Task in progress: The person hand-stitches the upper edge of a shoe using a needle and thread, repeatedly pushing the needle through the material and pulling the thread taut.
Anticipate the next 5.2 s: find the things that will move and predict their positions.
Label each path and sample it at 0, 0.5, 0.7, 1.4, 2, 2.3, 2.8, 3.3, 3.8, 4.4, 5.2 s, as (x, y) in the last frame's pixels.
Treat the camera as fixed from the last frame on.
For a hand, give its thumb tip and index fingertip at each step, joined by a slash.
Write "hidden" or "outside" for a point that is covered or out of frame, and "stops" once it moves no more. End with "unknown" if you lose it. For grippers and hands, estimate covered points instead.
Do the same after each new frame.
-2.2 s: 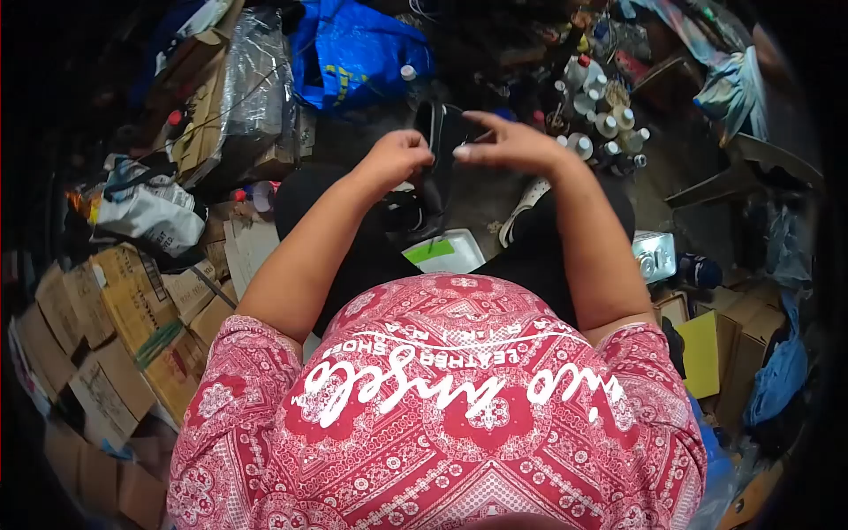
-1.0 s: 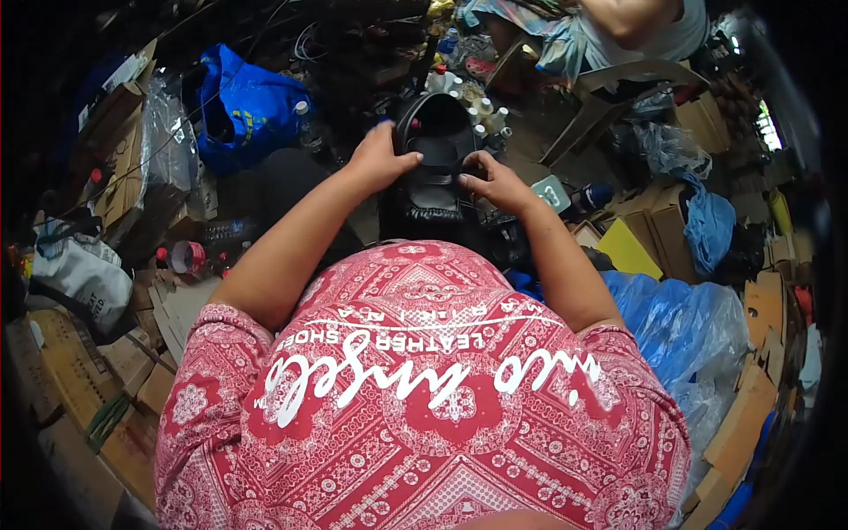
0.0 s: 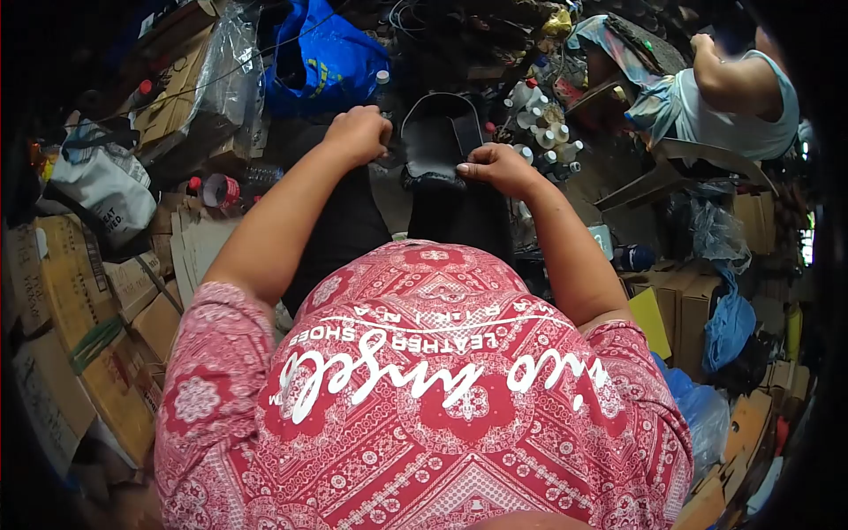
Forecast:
threaded sewing needle: hidden hidden hidden hidden (448, 147) (451, 155) (456, 154) (481, 143) (469, 174) (465, 172) (457, 177)
left hand: (379, 147)/(381, 135) (389, 143)/(389, 145) (440, 181)/(438, 160) (434, 207)/(435, 196) (445, 185)/(440, 184) (450, 193)/(446, 200) (385, 154)/(392, 159) (333, 71)/(352, 59) (460, 165)/(461, 150) (447, 170)/(464, 157) (447, 174)/(464, 157)
right hand: (457, 172)/(470, 178) (448, 174)/(463, 172) (447, 176)/(463, 174) (478, 201)/(488, 199) (445, 163)/(455, 136) (444, 174)/(453, 160) (451, 171)/(463, 161) (483, 153)/(486, 145) (486, 183)/(479, 175) (485, 179)/(475, 172) (477, 185)/(465, 173)

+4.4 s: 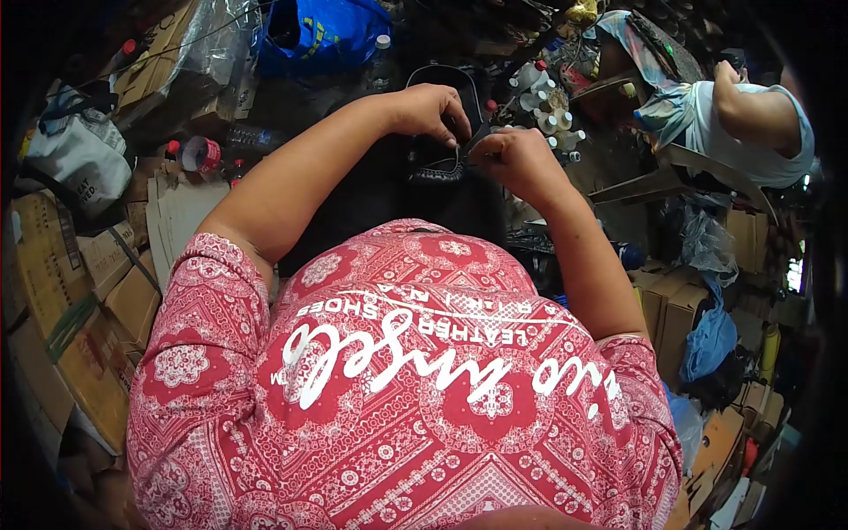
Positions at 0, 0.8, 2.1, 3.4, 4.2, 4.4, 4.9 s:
threaded sewing needle: (465, 154) (456, 157) (461, 155) (466, 155) (442, 155) hidden hidden
threaded sewing needle: hidden hidden (445, 153) (445, 154) (474, 157) (482, 153) hidden
left hand: (446, 149)/(466, 137) (445, 153)/(466, 136) (424, 151)/(438, 148) (431, 164)/(439, 151) (426, 155)/(426, 151) (440, 153)/(444, 146) (444, 154)/(446, 151)
right hand: (487, 163)/(477, 155) (476, 168)/(465, 153) (487, 168)/(468, 158) (480, 168)/(468, 149) (484, 164)/(485, 159) (488, 174)/(490, 163) (500, 186)/(504, 180)

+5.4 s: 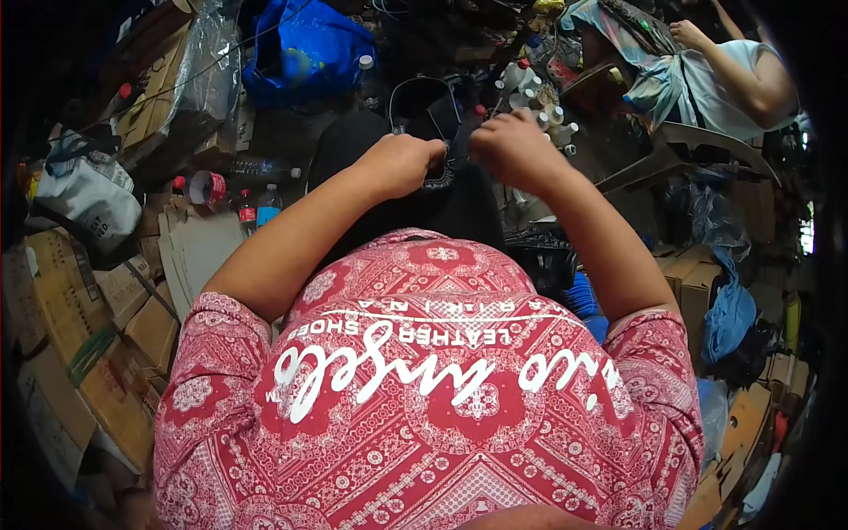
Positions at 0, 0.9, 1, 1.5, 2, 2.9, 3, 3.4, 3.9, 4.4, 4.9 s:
threaded sewing needle: hidden hidden hidden (463, 148) (454, 160) (450, 162) (449, 162) hidden hidden hidden hidden
left hand: (430, 164)/(436, 157) (331, 126)/(340, 136) (262, 136)/(267, 140) (444, 156)/(447, 128) (446, 158)/(447, 140) (433, 158)/(448, 141) (434, 153)/(448, 124) (359, 139)/(342, 147) (351, 94)/(345, 127) (465, 124)/(436, 104) (451, 153)/(448, 140)
right hand: (482, 151)/(478, 146) (535, 110)/(527, 110) (586, 125)/(584, 127) (483, 151)/(475, 139) (468, 166)/(462, 158) (465, 168)/(455, 165) (460, 167)/(457, 159) (528, 153)/(517, 153) (503, 188)/(517, 193) (530, 148)/(514, 147) (449, 170)/(463, 175)

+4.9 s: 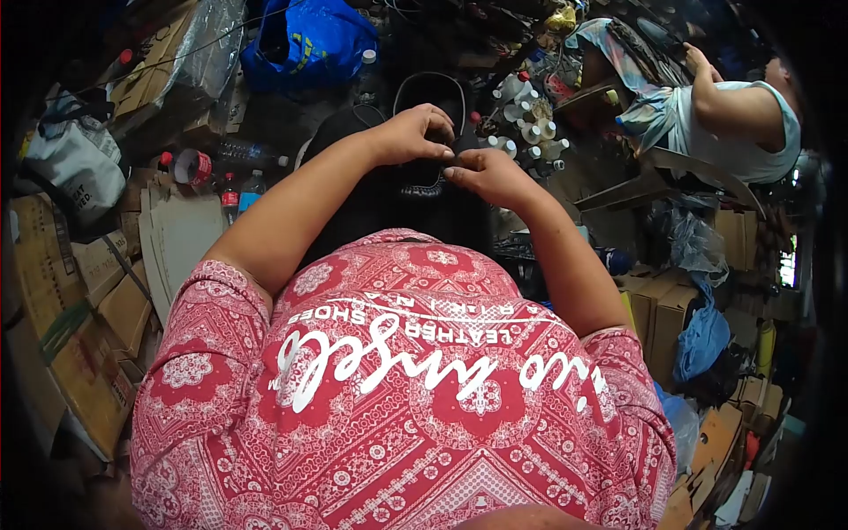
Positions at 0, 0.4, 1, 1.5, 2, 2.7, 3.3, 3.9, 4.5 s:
left hand: (448, 157)/(446, 144) (451, 161)/(449, 144) (437, 154)/(445, 143) (439, 155)/(447, 150) (441, 160)/(451, 153) (405, 113)/(432, 101) (408, 167)/(420, 161) stops
right hand: (445, 174)/(457, 179) (465, 195)/(484, 202) (481, 184)/(466, 169) (480, 178)/(466, 167) (478, 174)/(462, 166) (463, 175)/(456, 166) (469, 183)/(455, 170) (471, 175)/(455, 166) (467, 183)/(455, 168)

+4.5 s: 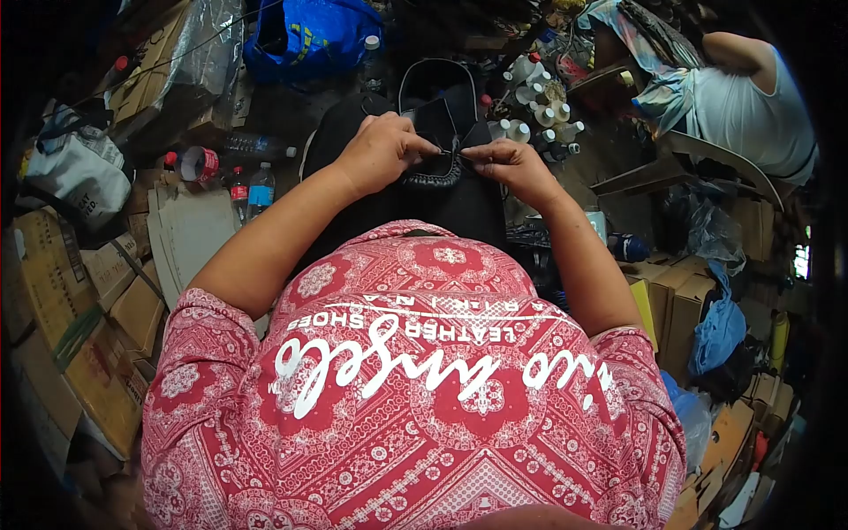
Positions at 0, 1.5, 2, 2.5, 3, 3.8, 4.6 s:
threaded sewing needle: (445, 152) hidden hidden hidden hidden (462, 153) hidden
left hand: (419, 159)/(431, 154) (434, 155)/(439, 151) (404, 157)/(414, 154) (403, 102)/(409, 108) (383, 132)/(385, 113) (448, 149)/(459, 141) (441, 146)/(456, 134)
right hand: (478, 170)/(465, 154) (503, 135)/(509, 128) (493, 158)/(489, 157) (547, 92)/(531, 94) (535, 144)/(530, 135) (477, 162)/(472, 155) (466, 159)/(460, 153)

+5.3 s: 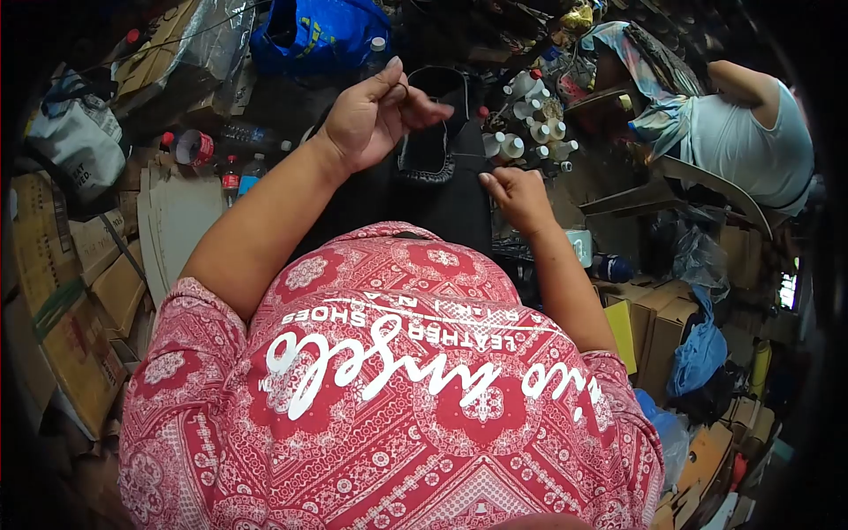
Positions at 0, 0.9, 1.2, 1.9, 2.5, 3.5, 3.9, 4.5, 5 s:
threaded sewing needle: hidden hidden hidden (463, 187) (461, 165) stops
left hand: (393, 56)/(398, 92) (467, 134)/(448, 112) (464, 152)/(457, 135) (459, 158)/(453, 143) (450, 155)/(453, 145) (445, 158)/(462, 153) (438, 159)/(458, 152) (402, 162)/(413, 157) (416, 163)/(428, 161)
right hand: (483, 178)/(497, 188) (545, 187)/(519, 185) (480, 167)/(478, 166) (470, 203)/(485, 209) (490, 190)/(473, 170) (487, 181)/(468, 167) (472, 177)/(462, 164) (480, 192)/(462, 170) (479, 177)/(460, 167)

